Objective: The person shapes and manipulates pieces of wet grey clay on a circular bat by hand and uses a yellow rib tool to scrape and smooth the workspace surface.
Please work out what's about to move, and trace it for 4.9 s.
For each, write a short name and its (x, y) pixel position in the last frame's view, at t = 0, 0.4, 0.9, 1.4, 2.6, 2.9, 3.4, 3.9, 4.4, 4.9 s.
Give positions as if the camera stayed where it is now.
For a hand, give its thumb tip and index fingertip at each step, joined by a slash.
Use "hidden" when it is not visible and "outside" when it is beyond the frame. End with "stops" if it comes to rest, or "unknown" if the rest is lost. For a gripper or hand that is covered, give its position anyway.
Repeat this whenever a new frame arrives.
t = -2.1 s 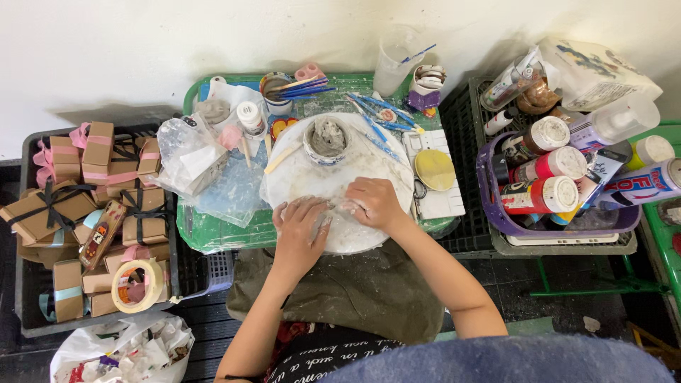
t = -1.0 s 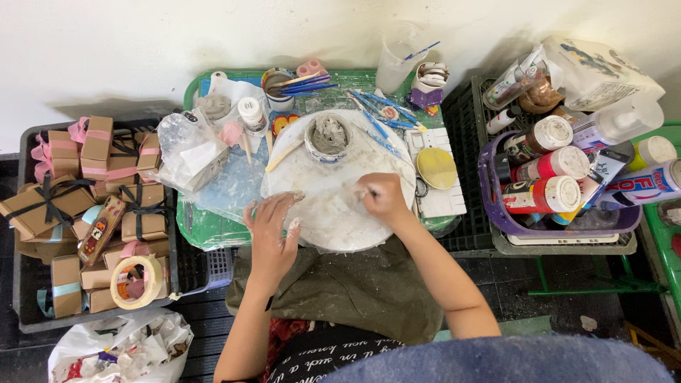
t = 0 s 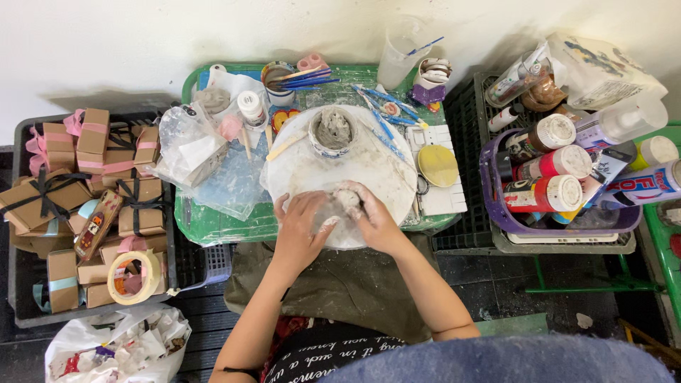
lump of wet grey clay: (346, 201) (337, 207) (373, 178) (351, 197) (360, 192) (357, 194) (354, 196) (356, 191) (352, 197) (352, 197)
left hand: (335, 223)/(326, 198) (330, 215)/(327, 197) (331, 216)/(327, 199) (341, 207)/(331, 191) (353, 206)/(344, 193) (355, 203)/(343, 199) (354, 204)/(346, 199) (354, 198)/(349, 196) (349, 208)/(337, 208) (338, 212)/(342, 201)
right hand: (350, 211)/(343, 185) (341, 212)/(337, 192) (365, 196)/(376, 160) (349, 209)/(345, 183) (357, 214)/(365, 169) (344, 209)/(361, 172) (347, 210)/(361, 175) (347, 205)/(353, 189) (346, 210)/(351, 189) (347, 201)/(352, 176)

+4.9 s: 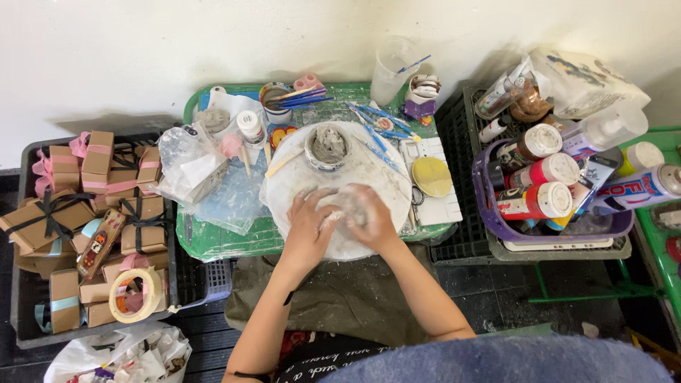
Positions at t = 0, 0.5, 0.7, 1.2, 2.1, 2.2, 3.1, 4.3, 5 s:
lump of wet grey clay: (349, 209) (388, 187) (403, 187) (372, 201) (360, 213) (360, 211) (370, 190) (354, 187) (356, 199)
left hand: (336, 223)/(340, 212) (350, 235)/(345, 211) (352, 232)/(349, 211) (352, 228)/(346, 210) (348, 230)/(342, 213) (351, 230)/(343, 204) (338, 229)/(325, 208) (341, 227)/(329, 202) (341, 206)/(341, 185)
right hand: (345, 212)/(349, 187) (429, 182)/(381, 179) (428, 167)/(394, 177) (372, 189)/(369, 192) (348, 215)/(348, 208) (350, 213)/(350, 212) (371, 192)/(372, 161) (360, 188)/(344, 184) (361, 207)/(358, 184)

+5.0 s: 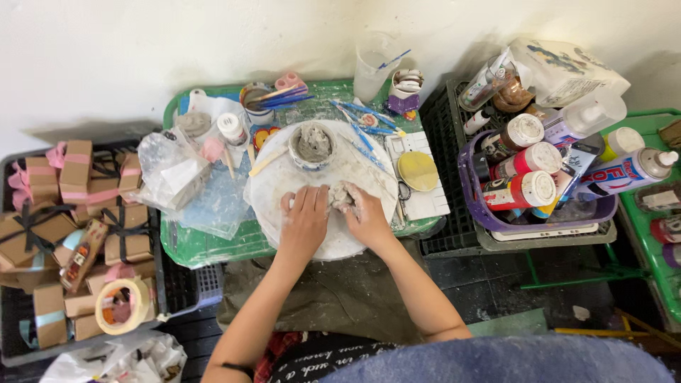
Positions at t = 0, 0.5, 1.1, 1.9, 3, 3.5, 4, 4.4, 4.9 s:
lump of wet grey clay: (340, 198) (344, 190) (336, 188) (327, 207) (328, 205) (326, 205) (364, 190) (363, 192) (358, 191)
left hand: (325, 206)/(324, 185) (323, 202)/(327, 187) (326, 217)/(315, 185) (316, 226)/(308, 196) (319, 222)/(312, 202) (310, 216)/(300, 197) (321, 232)/(313, 210) (302, 229)/(290, 205) (309, 210)/(293, 180)
right hand: (346, 205)/(342, 182) (347, 197)/(346, 175) (344, 204)/(344, 177) (332, 225)/(328, 186) (336, 205)/(331, 200) (348, 201)/(330, 193) (389, 173)/(361, 182) (379, 176)/(356, 192) (356, 190)/(349, 180)

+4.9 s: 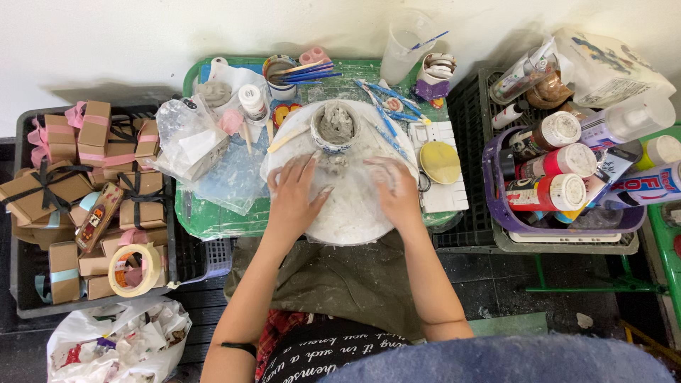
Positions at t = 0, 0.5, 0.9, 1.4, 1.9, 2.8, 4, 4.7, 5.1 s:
lump of wet grey clay: (380, 177) (351, 189) (347, 191) (355, 185) (352, 190) (350, 194) (356, 193) (349, 192) (348, 191)
left hand: (328, 192)/(314, 159) (334, 207)/(326, 177) (337, 206)/(340, 186) (343, 196)/(349, 184) (338, 207)/(337, 181) (343, 206)/(343, 189) (330, 201)/(330, 185) (340, 207)/(344, 178) (338, 204)/(341, 184)
right hand: (377, 176)/(371, 165) (352, 199)/(356, 172) (352, 201)/(351, 180) (365, 189)/(355, 177) (375, 197)/(368, 170) (361, 201)/(359, 188) (365, 207)/(376, 170) (363, 192)/(358, 180) (358, 188)/(355, 179)

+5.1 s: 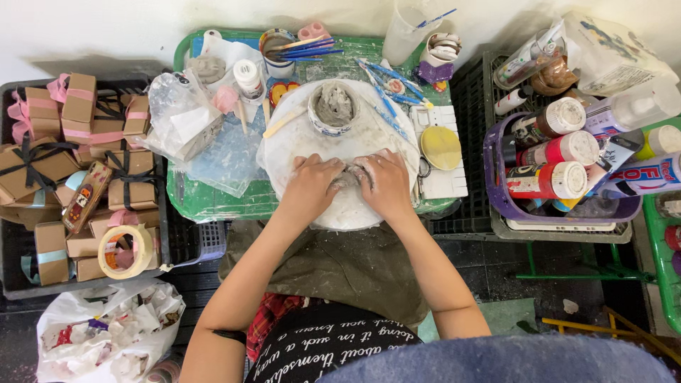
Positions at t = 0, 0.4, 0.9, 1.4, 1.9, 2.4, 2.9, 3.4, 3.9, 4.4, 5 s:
lump of wet grey clay: (349, 176) (349, 178) (356, 190) (376, 168) (364, 187) (385, 171) (365, 184) (381, 177) (357, 179) (348, 184) (340, 168)
left hand: (337, 189)/(342, 168) (331, 190)/(335, 168) (319, 194)/(323, 168) (319, 194)/(316, 171) (328, 200)/(325, 176) (348, 202)/(340, 171) (368, 201)/(355, 182) (341, 205)/(329, 172) (329, 204)/(322, 177) (320, 189)/(314, 164) (322, 199)/(305, 163)
right hand: (359, 173)/(357, 162) (361, 183)/(354, 165) (361, 206)/(354, 174) (372, 183)/(385, 136) (353, 204)/(360, 173) (396, 149)/(380, 152) (362, 178)/(353, 173) (384, 162)/(377, 181) (379, 179)/(375, 167) (341, 197)/(344, 163) (330, 180)/(335, 161)

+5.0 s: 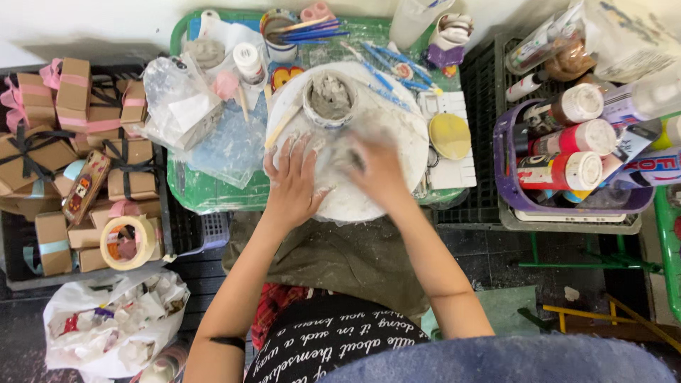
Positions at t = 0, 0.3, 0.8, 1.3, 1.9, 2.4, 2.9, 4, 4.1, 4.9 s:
lump of wet grey clay: (348, 157) (390, 185) (399, 192) (378, 193) (312, 185) (407, 156) (423, 152) (411, 156) (398, 154) (376, 169)
left hand: (329, 189)/(311, 152) (335, 200)/(311, 152) (312, 185)/(299, 141) (270, 195)/(278, 139) (278, 237)/(272, 170) (292, 170)/(280, 129) (300, 177)/(297, 140) (354, 207)/(339, 160) (346, 203)/(335, 158) (364, 182)/(367, 157)
right hand: (338, 170)/(342, 150) (371, 188)/(379, 162) (378, 197)/(381, 175) (368, 207)/(372, 177) (304, 193)/(312, 163) (391, 157)/(407, 131) (426, 161)/(420, 133) (446, 149)/(414, 152) (422, 159)/(390, 150) (385, 179)/(383, 151)

